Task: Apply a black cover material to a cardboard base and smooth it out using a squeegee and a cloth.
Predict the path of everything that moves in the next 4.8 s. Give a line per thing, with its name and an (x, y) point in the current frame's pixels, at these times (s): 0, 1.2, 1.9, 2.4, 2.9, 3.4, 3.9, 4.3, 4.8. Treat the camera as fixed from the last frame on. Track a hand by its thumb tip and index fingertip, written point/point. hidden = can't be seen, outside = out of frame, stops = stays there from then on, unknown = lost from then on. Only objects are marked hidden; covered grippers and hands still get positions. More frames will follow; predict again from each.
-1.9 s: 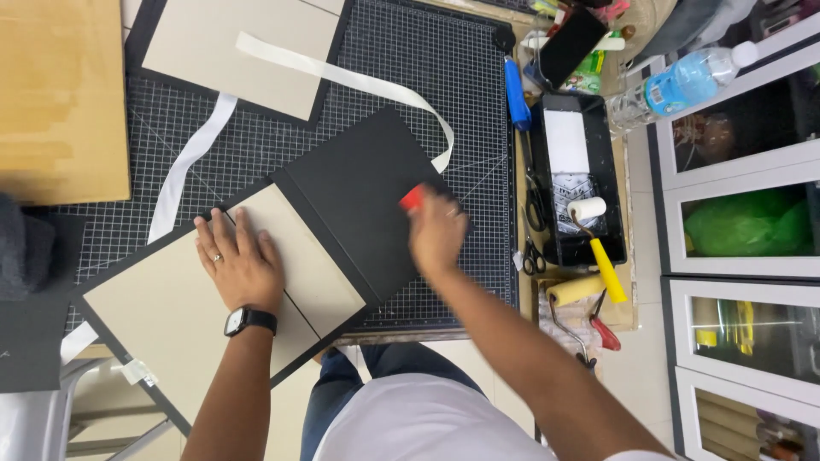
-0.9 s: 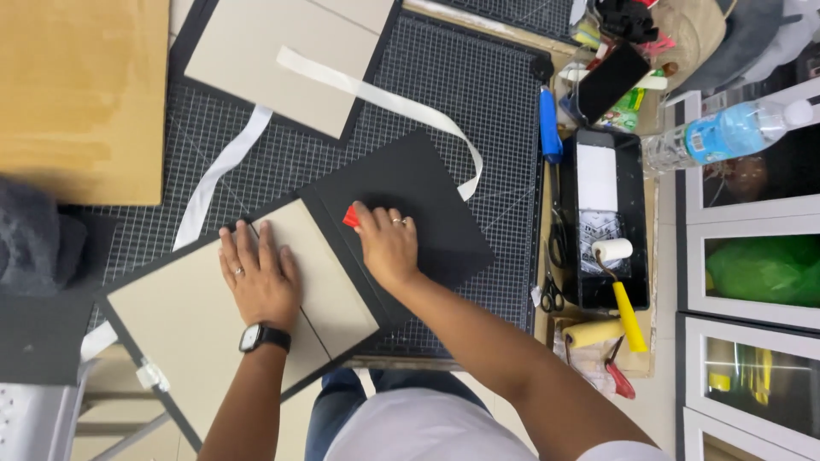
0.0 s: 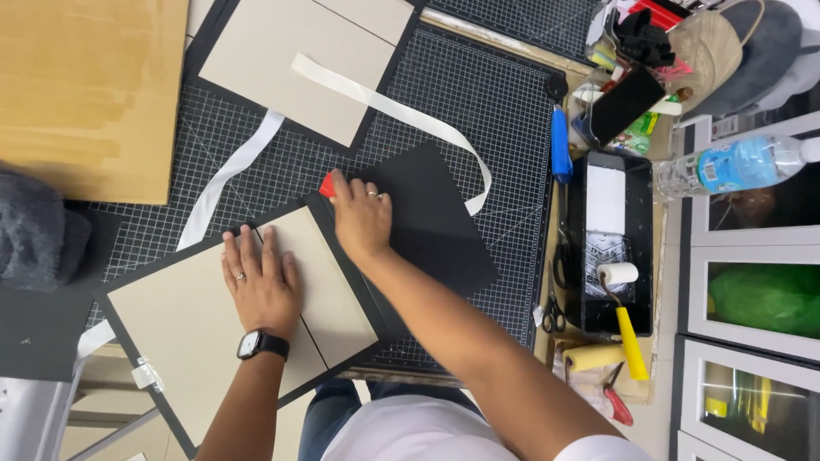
small red squeegee: (329, 187) (416, 145) (446, 201) (438, 191) (465, 192) (470, 213) (472, 219) (476, 209) (475, 209)
right hand: (339, 197)/(345, 171) (421, 154)/(412, 133) (452, 199)/(436, 188) (445, 187)/(430, 174) (465, 204)/(471, 178) (476, 224)/(479, 201) (477, 230)/(482, 206) (479, 225)/(485, 202) (476, 221)/(483, 197)

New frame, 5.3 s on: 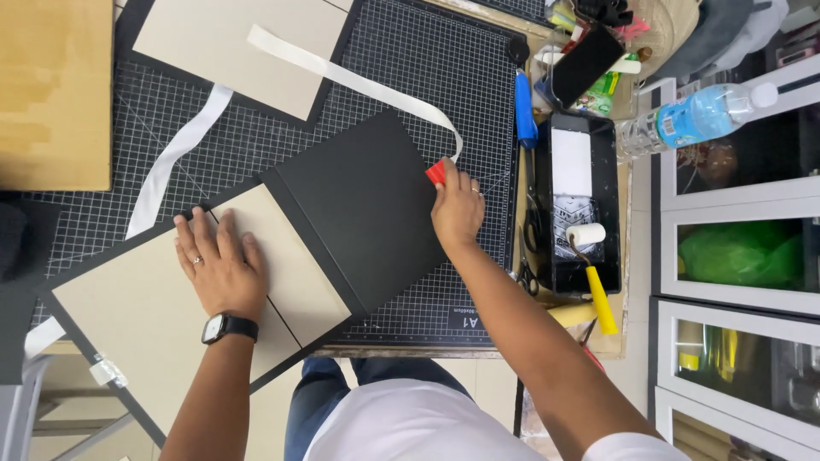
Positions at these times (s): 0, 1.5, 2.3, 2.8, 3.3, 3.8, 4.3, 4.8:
small red squeegee: (437, 173) (430, 198) (441, 194) (433, 182) (429, 180) (433, 177) (429, 173) (428, 196)
right hand: (440, 189)/(445, 165) (432, 211)/(439, 186) (439, 207)/(447, 184) (437, 191)/(445, 167) (434, 192)/(440, 169) (436, 187)/(443, 164) (428, 190)/(434, 170) (434, 210)/(441, 188)

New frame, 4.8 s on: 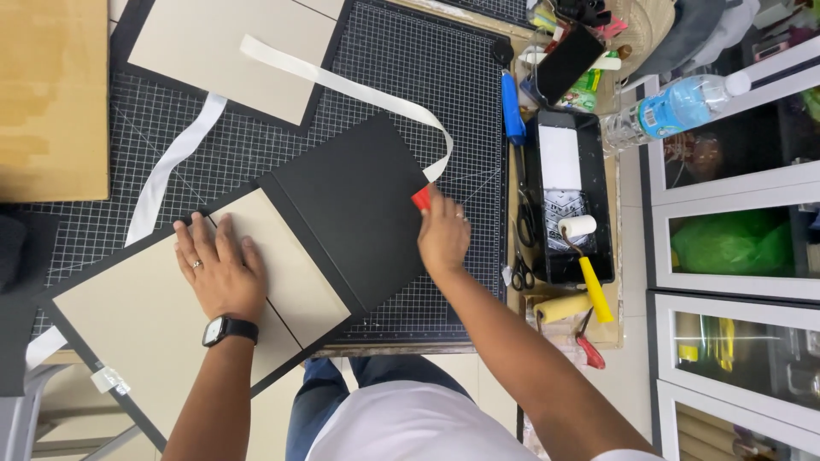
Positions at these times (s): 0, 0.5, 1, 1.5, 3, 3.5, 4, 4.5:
small red squeegee: (422, 199) (444, 187) (418, 221) (446, 218) (419, 237) (382, 285) (414, 263) (456, 244)
right hand: (428, 212)/(435, 190) (445, 202)/(453, 181) (422, 230)/(426, 211) (449, 232)/(454, 209) (430, 245)/(416, 232) (398, 284)/(393, 259) (424, 270)/(427, 245) (451, 262)/(461, 245)

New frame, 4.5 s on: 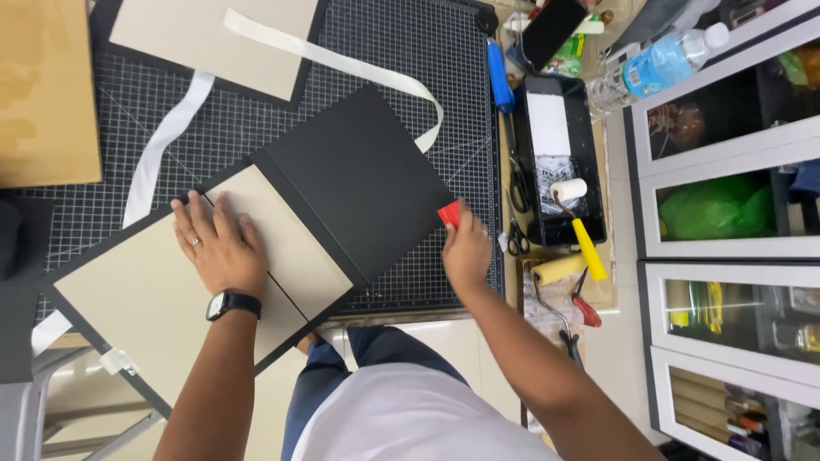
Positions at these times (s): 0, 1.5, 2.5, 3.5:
small red squeegee: (450, 214) (430, 230) (421, 203) (315, 222)
right hand: (446, 232)/(454, 215) (426, 246)/(433, 224) (422, 215)/(429, 195) (333, 221)/(310, 209)

